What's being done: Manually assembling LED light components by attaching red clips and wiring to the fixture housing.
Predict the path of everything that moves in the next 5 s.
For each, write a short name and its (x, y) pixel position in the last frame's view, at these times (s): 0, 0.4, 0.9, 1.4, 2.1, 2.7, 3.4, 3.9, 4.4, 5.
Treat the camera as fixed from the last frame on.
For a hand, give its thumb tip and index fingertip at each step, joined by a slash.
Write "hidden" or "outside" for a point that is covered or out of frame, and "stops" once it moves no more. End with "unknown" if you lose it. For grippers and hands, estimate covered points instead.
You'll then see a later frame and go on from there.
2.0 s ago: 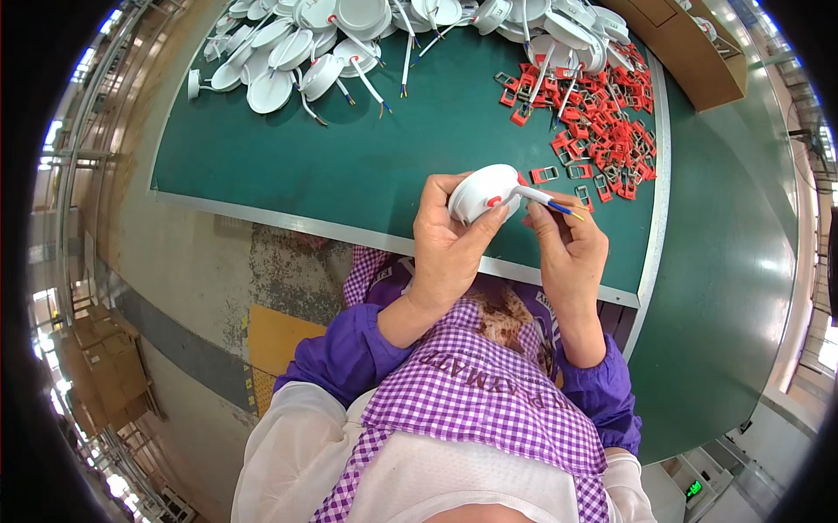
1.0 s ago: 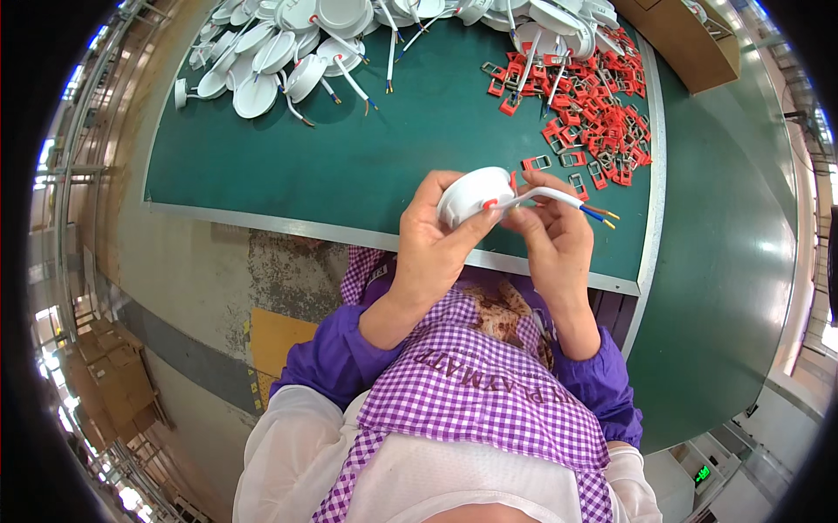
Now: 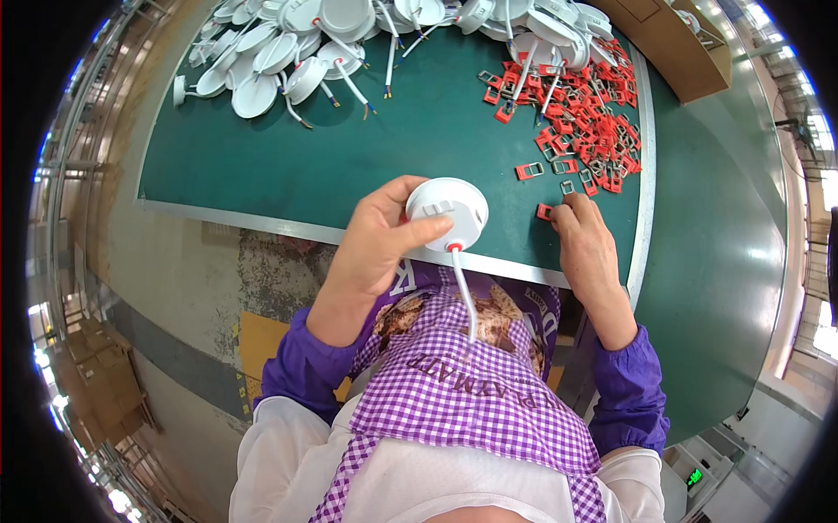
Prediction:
white round LED light with cable: (446, 214) (473, 213) (474, 211) (478, 211) (509, 222) hidden hidden hidden hidden hidden
white round LED light with cable: hidden hidden hidden hidden hidden (296, 12) (296, 12) (299, 37) (367, 95) (492, 184)
white round LED light with cable: hidden hidden hidden hidden hidden hidden hidden hidden (311, 123) (372, 166)
red spring clip: (480, 236) (462, 234) (439, 231) (441, 226) (472, 236) hidden hidden hidden hidden hidden
red spring clip: (547, 213) (521, 211) (508, 206) (513, 203) (543, 207) hidden hidden hidden hidden hidden
pile of white round LED lights: (373, 33) (373, 33) (373, 33) (373, 33) (373, 33) (373, 33) outside (327, 9) (342, 37) (406, 29)
left hand: (444, 222)/(442, 187) (477, 218)/(472, 193) (483, 224)/(475, 194) (488, 229)/(484, 199) (514, 244)/(516, 208) (341, 73)/(338, 62) outside outside (328, 11)/(308, 12) (320, 42)/(297, 40)
right hand: (563, 224)/(557, 213) (537, 216)/(537, 209) (518, 225)/(518, 215) (515, 223)/(519, 213) (541, 232)/(537, 197) (555, 80)/(554, 61) outside (307, 15)/outside (341, 44)/(338, 5) (530, 16)/outside

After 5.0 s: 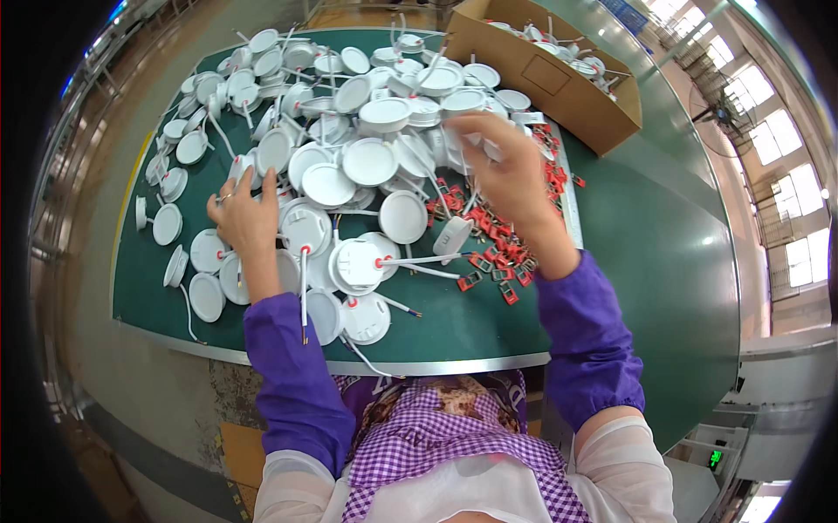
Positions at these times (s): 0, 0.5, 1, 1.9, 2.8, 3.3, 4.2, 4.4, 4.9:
white round LED light with cable: (356, 265) (356, 265) (356, 265) (356, 265) (356, 265) (356, 265) (356, 265) (356, 265) (474, 337)
white round LED light with cable: (322, 315) (322, 315) (322, 315) (322, 315) (322, 315) (360, 308) (381, 307) stops
pile of white round LED lights: (347, 157) (365, 154) (372, 154) (345, 181) stops
left hand: (271, 175)/(249, 171) (261, 178)/(242, 173) (260, 181)/(246, 176) (242, 178)/(235, 180) (230, 161)/(228, 162) (135, 249)/(133, 249) (244, 234)/(232, 226) (263, 244)/(236, 233) (467, 356)/(458, 306)
right hand: (458, 145)/(451, 125) (576, 183)/(576, 179) (543, 124)/(540, 125) (500, 126)/(501, 124) outside (374, 353)/(347, 335) (459, 350)/(452, 337) (492, 316)/(491, 304) (495, 313)/(490, 317)

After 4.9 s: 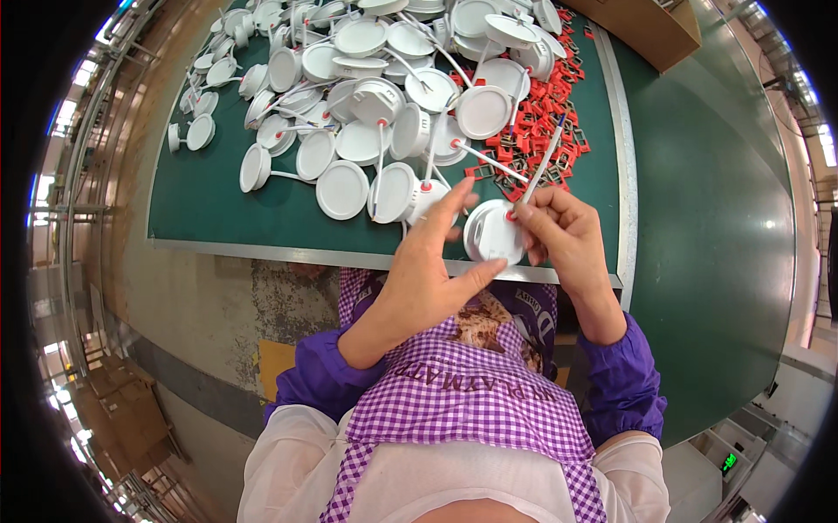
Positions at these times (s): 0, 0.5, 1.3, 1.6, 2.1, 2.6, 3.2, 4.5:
white round LED light with cable: (495, 233) (482, 253) (496, 251) (503, 236) (505, 236) (511, 234) (512, 256) (496, 251)
red spring clip: hidden (541, 203) (544, 225) (546, 218) (532, 223) (537, 224) (542, 243) hidden
red spring clip: hidden hidden hidden hidden (543, 199) (543, 199) (543, 199) (538, 216)
left hand: (484, 254)/(473, 189) (487, 266)/(486, 233) (502, 258)/(499, 230) (515, 244)/(507, 219) (520, 245)/(508, 216) (523, 248)/(516, 219) (523, 275)/(521, 247) (510, 264)/(502, 235)
right hand: (521, 206)/(517, 212) (554, 218)/(553, 210) (544, 244)/(548, 240) (557, 236)/(560, 225) (545, 245)/(545, 230) (542, 249)/(543, 234) (541, 263)/(547, 224) (533, 229)/(546, 218)

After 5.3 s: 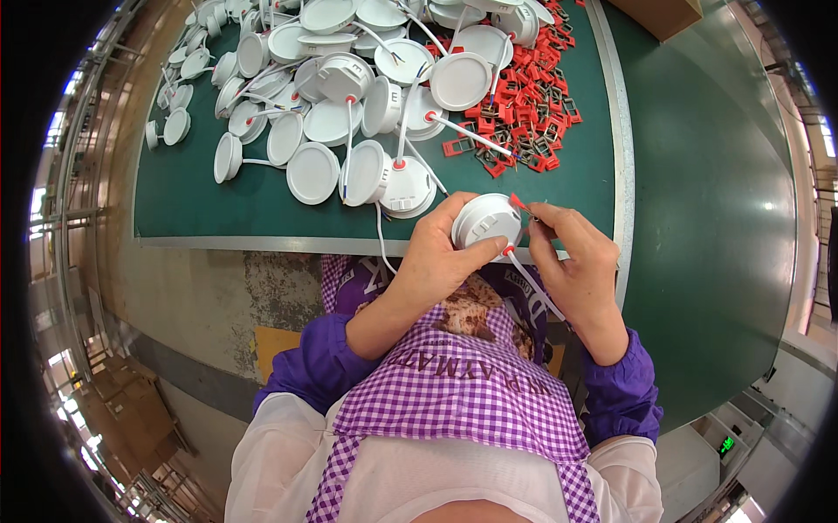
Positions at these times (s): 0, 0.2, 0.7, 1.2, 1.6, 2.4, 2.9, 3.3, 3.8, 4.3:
white round LED light with cable: (487, 225) (490, 223) (493, 225) (498, 221) (498, 227) (555, 139) hidden hidden hidden hidden
red spring clip: (521, 207) (520, 210) (521, 213) (525, 209) (532, 212) (604, 130) hidden hidden hidden hidden
open cardboard box: (655, 14) (655, 14) (655, 14) (655, 14) (655, 14) (655, 14) (655, 14) outside outside outside
left hand: (505, 242)/(498, 213) (508, 237)/(501, 206) (508, 241)/(506, 209) (508, 235)/(505, 205) (512, 249)/(511, 218) (430, 219)/(424, 155) (378, 203)/(380, 149) (374, 212)/(373, 160) stops
right hand: (537, 228)/(538, 210) (537, 236)/(534, 220) (538, 242)/(531, 221) (530, 237)/(530, 221) (530, 240)/(542, 214) (591, 141)/(588, 123) outside outside outside outside

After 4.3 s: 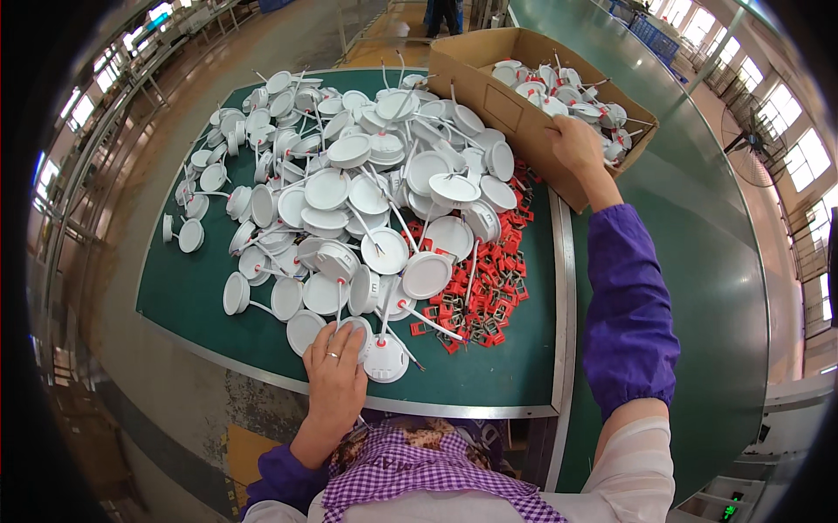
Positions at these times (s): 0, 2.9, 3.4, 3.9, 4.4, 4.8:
white round LED light with cable: (355, 336) (369, 359) (380, 357) (388, 378) (414, 378) (422, 373)
red spring clip: hidden hidden hidden (449, 334) (462, 352) (470, 360)
open cardboard box: (540, 111) (533, 221) stops
left hand: (357, 366)/(358, 333) (362, 375)/(360, 347) (373, 366)/(375, 346) (377, 379)/(381, 365) (406, 383)/(407, 360) (423, 379)/(422, 357)

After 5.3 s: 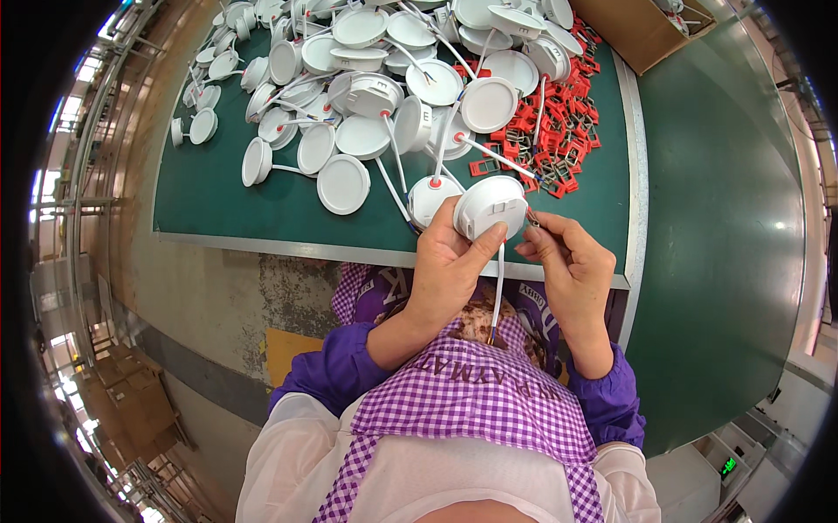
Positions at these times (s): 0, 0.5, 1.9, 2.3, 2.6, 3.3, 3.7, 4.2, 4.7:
white round LED light with cable: (491, 211) (499, 217) (546, 188) (523, 241) (514, 256) (512, 245) (514, 241) (517, 244) (518, 267)
red spring clip: (532, 216) (535, 205) hidden hidden (495, 292) hidden hidden hidden hidden
red spring clip: hidden hidden hidden (577, 195) (577, 202) (549, 230) (538, 228) (540, 232) (548, 253)
left hand: (502, 227)/(493, 199) (508, 236)/(502, 210) (548, 214)/(542, 164) (513, 232)/(522, 206) (516, 244)/(518, 223) (533, 249)/(521, 224) (532, 253)/(519, 227) (525, 258)/(524, 229) (529, 285)/(529, 255)
right hand: (533, 231)/(534, 215) (534, 229)/(538, 216) (585, 195)/(582, 193) (578, 207)/(583, 199) (588, 214)/(587, 205) (567, 242)/(564, 227) (550, 253)/(550, 239) (548, 257)/(548, 243) (546, 282)/(553, 236)

